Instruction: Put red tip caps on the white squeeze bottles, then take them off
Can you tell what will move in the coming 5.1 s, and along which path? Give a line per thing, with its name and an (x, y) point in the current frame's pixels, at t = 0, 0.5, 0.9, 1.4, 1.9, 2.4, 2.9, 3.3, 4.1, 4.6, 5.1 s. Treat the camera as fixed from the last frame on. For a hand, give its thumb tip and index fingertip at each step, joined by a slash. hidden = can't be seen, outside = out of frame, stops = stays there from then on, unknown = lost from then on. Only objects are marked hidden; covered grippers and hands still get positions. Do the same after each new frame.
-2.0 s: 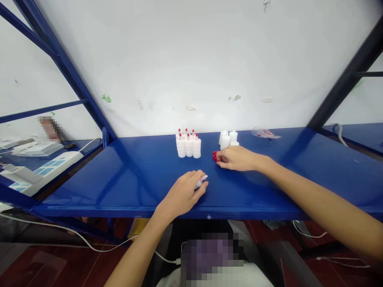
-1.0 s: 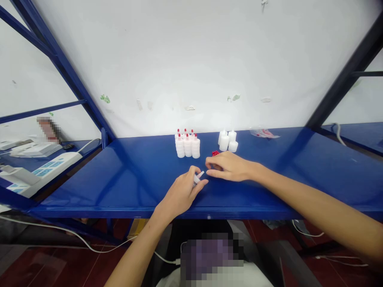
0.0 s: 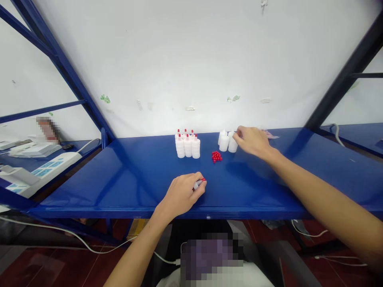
white nozzle top: (197, 184) (198, 179) (198, 184) (197, 182) (198, 185) (199, 185) (199, 184) (199, 183) (234, 138) stops
red tip cap: (204, 180) (201, 172) (201, 176) hidden hidden hidden hidden hidden hidden hidden hidden
left hand: (205, 181)/(199, 189) (205, 182)/(200, 184) (208, 187)/(200, 190) (200, 182)/(200, 185) (204, 183)/(200, 187) (204, 184)/(201, 187) (205, 184)/(201, 186) (207, 184)/(201, 183) (207, 184)/(206, 175) (207, 184)/(206, 178) (207, 184)/(206, 179)
right hand: (237, 134)/(239, 137) (205, 177)/(207, 175) (202, 181)/(203, 181) (204, 170)/(217, 175) (219, 161)/(223, 162) (219, 162)/(221, 163) (202, 182)/(206, 180) (203, 180)/(206, 181) (238, 132)/(237, 134) (238, 132)/(238, 134) (223, 142)/(221, 143)

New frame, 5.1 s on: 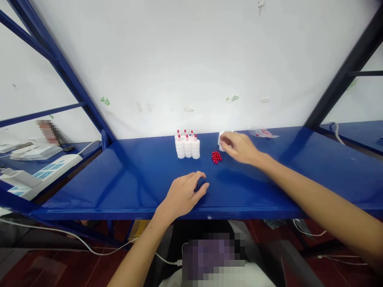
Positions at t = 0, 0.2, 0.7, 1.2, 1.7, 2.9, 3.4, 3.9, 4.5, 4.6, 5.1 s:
white squeeze bottle with nozzle: (196, 148) (196, 148) (195, 149) (193, 167) (194, 173) (195, 177) (196, 178) (198, 178) stops
red tip cap: (196, 136) (196, 136) (195, 146) (194, 157) (199, 163) hidden hidden hidden hidden hidden hidden
left hand: (208, 184)/(206, 180) (208, 185)/(206, 181) (203, 180)/(203, 180) (197, 173)/(193, 156) (199, 176)/(200, 167) (201, 177)/(202, 173) (201, 176)/(202, 175) (203, 179)/(204, 178) stops
right hand: (223, 143)/(221, 144) (211, 154)/(204, 148) (200, 148)/(192, 142) (199, 165)/(191, 157) (201, 165)/(199, 165) (202, 170)/(205, 174) (218, 150)/(224, 155) (228, 153)/(229, 154) (220, 158)/(226, 163) (221, 161)/(227, 165) (222, 162)/(225, 164)

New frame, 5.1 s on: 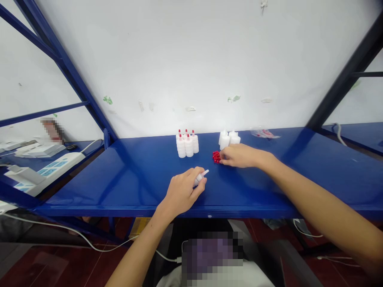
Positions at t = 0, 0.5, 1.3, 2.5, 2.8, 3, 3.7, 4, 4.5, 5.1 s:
white squeeze bottle with nozzle: (200, 178) (198, 173) (224, 151) hidden hidden hidden (224, 152) hidden hidden hidden
white nozzle top: hidden hidden (198, 183) (191, 172) (192, 172) (193, 173) (195, 175) (212, 154) (224, 150) (224, 151)
left hand: (205, 179)/(205, 175) (204, 178)/(203, 169) (207, 184)/(203, 183) (196, 171)/(195, 163) (197, 171)/(198, 166) (198, 171)/(200, 169) (202, 176)/(201, 174) (201, 174)/(197, 178) (204, 176)/(196, 188) (200, 178)/(197, 181)
right hand: (223, 162)/(225, 163) (204, 170)/(209, 173) (224, 147)/(230, 152) (220, 153)/(224, 157) (226, 162)/(229, 163) (225, 164)/(228, 165) (201, 175)/(206, 176) (215, 152)/(219, 157) (226, 145)/(231, 150) (200, 176)/(204, 177)

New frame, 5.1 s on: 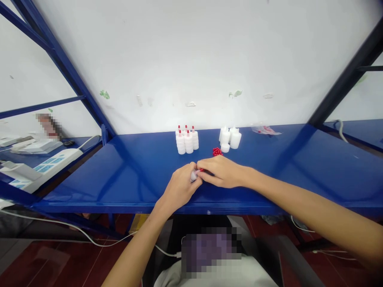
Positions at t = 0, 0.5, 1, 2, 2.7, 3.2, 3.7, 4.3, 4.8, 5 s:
white nozzle top: (194, 175) (195, 177) (200, 179) (200, 179) (212, 150) (225, 144) stops
left hand: (200, 174)/(197, 178) (200, 175)/(197, 182) (205, 178)/(207, 179) (206, 179)/(207, 178) (204, 177)/(203, 157) (205, 177)/(204, 182) (199, 174)/(202, 169) (203, 178)/(200, 183) (204, 180)/(207, 181) (205, 180)/(207, 181)
right hand: (200, 172)/(204, 174) (200, 175)/(206, 179) (216, 155)/(219, 158) (227, 159)/(230, 159) (216, 149)/(222, 154) (228, 138)/(231, 145) (221, 139)/(227, 145) (199, 173)/(211, 179) (213, 155)/(218, 158) (217, 160)/(218, 161)

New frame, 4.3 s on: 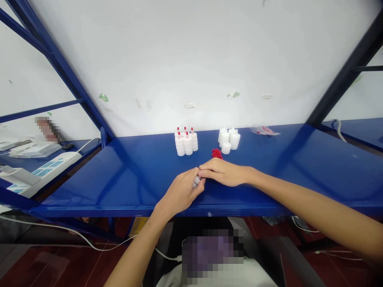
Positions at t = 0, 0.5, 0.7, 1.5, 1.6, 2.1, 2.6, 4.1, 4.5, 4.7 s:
white nozzle top: (196, 181) (199, 182) (199, 183) (197, 175) (198, 173) (227, 143) (225, 146) hidden hidden hidden
left hand: (203, 180)/(200, 185) (204, 181)/(207, 182) (205, 182)/(207, 183) (204, 177)/(204, 165) (205, 178)/(202, 160) (209, 181)/(198, 188) (204, 179)/(201, 180) (208, 183)/(207, 183) stops
right hand: (199, 174)/(211, 181) (213, 156)/(218, 160) (216, 162)/(218, 162) (201, 174)/(208, 176) (201, 170)/(208, 174) (230, 134)/(232, 139) (218, 141)/(221, 142) (218, 158)/(219, 159) (218, 164)/(219, 165) (218, 164)/(219, 165)

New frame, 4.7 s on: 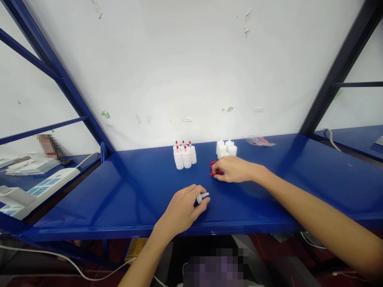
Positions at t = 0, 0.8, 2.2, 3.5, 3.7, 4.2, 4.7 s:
white nozzle top: (200, 198) (200, 178) hidden hidden hidden hidden hidden
white squeeze bottle with nozzle: (179, 159) (179, 159) (178, 159) (196, 190) stops
left hand: (208, 199)/(207, 199) (202, 190)/(196, 174) (180, 157)/(176, 153) (200, 191)/(201, 187) (201, 192)/(201, 187) stops
right hand: (217, 177)/(218, 178) (205, 173)/(210, 179) (218, 154)/(222, 158) (216, 166)/(222, 170) (224, 166)/(226, 169) (221, 167)/(222, 166) (223, 165)/(219, 163)

